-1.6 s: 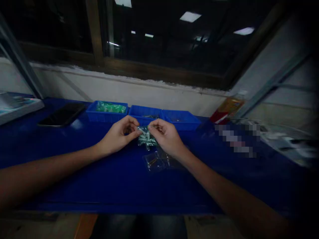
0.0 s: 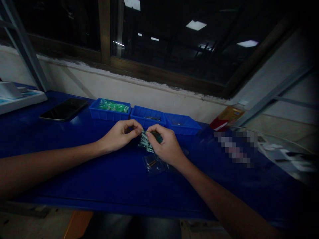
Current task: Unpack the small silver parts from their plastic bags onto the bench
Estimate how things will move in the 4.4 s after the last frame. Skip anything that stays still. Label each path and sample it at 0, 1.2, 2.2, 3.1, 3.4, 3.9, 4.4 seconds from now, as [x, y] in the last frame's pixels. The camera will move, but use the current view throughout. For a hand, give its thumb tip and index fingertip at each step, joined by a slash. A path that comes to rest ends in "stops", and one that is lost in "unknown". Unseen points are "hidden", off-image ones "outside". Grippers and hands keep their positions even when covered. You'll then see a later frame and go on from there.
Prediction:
clear plastic bag of green and silver parts: [146, 139] [152, 136] [149, 144] [152, 140] [147, 146] stops
left hand: [143, 130]/[142, 133] [144, 133]/[149, 124] [136, 140]/[148, 135] [138, 142]/[142, 140] stops
right hand: [147, 133]/[146, 135] [153, 127]/[152, 129] [147, 135]/[145, 139] [152, 130]/[149, 133] [146, 137]/[143, 140] stops

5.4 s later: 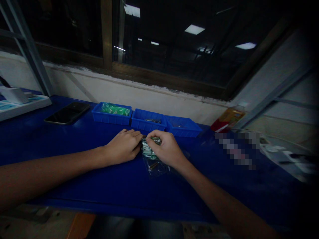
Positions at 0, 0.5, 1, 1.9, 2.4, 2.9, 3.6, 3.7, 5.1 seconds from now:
clear plastic bag of green and silver parts: [149, 148] [149, 148] [150, 147] [149, 149] [150, 147] [150, 139] [149, 141] [149, 141] [147, 148]
left hand: [139, 145]/[141, 143] [139, 145]/[141, 143] [139, 145]/[141, 142] [138, 145]/[140, 143] [140, 144]/[143, 141] [143, 130]/[143, 132] [142, 146]/[143, 144] stops
right hand: [149, 139]/[145, 142] [149, 139]/[146, 142] [148, 138]/[146, 141] [147, 140]/[144, 143] [150, 138]/[146, 140] [145, 134]/[146, 128] [146, 138]/[142, 139] [146, 138]/[142, 139] [141, 143]/[135, 143]

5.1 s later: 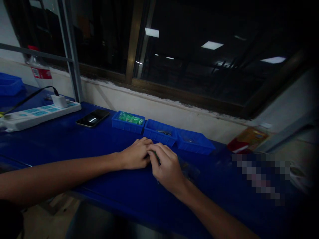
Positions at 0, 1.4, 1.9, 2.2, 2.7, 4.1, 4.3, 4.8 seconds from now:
clear plastic bag of green and silver parts: [157, 159] [163, 148] [159, 149] [158, 150] [155, 150] [158, 149] [162, 145] [165, 147]
left hand: [151, 156]/[152, 156] [152, 137]/[154, 141] [151, 141]/[154, 145] [151, 141]/[153, 146] [152, 141]/[151, 147] [150, 146]/[153, 149] [150, 138]/[153, 141] [158, 138]/[154, 144]
right hand: [151, 152]/[145, 152] [159, 145]/[159, 142] [153, 147]/[150, 144] [153, 147]/[149, 144] [151, 149]/[147, 145] [151, 146]/[149, 146] [155, 142]/[155, 142] [157, 143]/[158, 142]

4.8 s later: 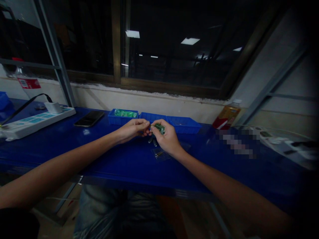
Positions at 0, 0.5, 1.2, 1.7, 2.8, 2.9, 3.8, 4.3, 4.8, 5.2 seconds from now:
clear plastic bag of green and silver parts: [158, 129] [158, 129] [159, 130] [151, 130] [152, 126] [153, 126] [154, 127] stops
left hand: [151, 122]/[149, 129] [152, 124]/[149, 129] [152, 128]/[150, 130] [149, 125]/[148, 119] [147, 122]/[147, 122] [147, 123]/[147, 122] [149, 124]/[148, 124] stops
right hand: [151, 126]/[152, 126] [151, 126]/[152, 126] [154, 127]/[153, 125] [150, 136]/[144, 131] [153, 126]/[154, 125] [153, 126]/[154, 126] [155, 127]/[154, 127] [154, 128]/[153, 129] stops

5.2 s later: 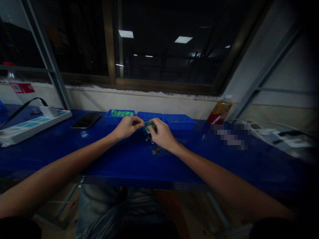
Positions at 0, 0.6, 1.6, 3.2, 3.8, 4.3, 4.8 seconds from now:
clear plastic bag of green and silver parts: [150, 127] [149, 129] [147, 132] hidden [115, 112] stops
small plastic bag of green parts: hidden hidden hidden hidden hidden [160, 133] [155, 114]
right hand: [150, 127]/[149, 127] [149, 128]/[148, 128] [149, 129]/[146, 129] [151, 125]/[149, 122] [152, 126]/[151, 124] [162, 137]/[159, 131] [156, 109]/[155, 113]

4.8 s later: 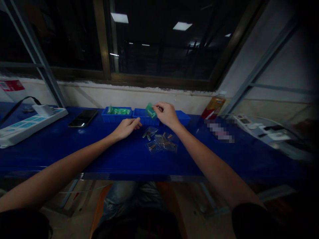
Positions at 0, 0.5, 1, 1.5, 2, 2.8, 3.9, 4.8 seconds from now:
small plastic bag of green parts: [151, 110] [133, 114] [132, 112] [139, 117] [135, 114] [131, 117] [113, 109] [104, 105]
left hand: [139, 117]/[141, 125] [131, 114]/[131, 115] [131, 107]/[134, 118] [136, 119]/[138, 117] [131, 112]/[132, 116] [133, 110]/[133, 114] [110, 107]/[111, 102] [106, 109]/[102, 100]
right hand: [152, 106]/[152, 109] [132, 119]/[133, 120] [139, 116]/[133, 115] [140, 110]/[137, 118] [140, 118]/[133, 113] [142, 119]/[131, 114] [138, 120]/[137, 114] [135, 125]/[135, 120]

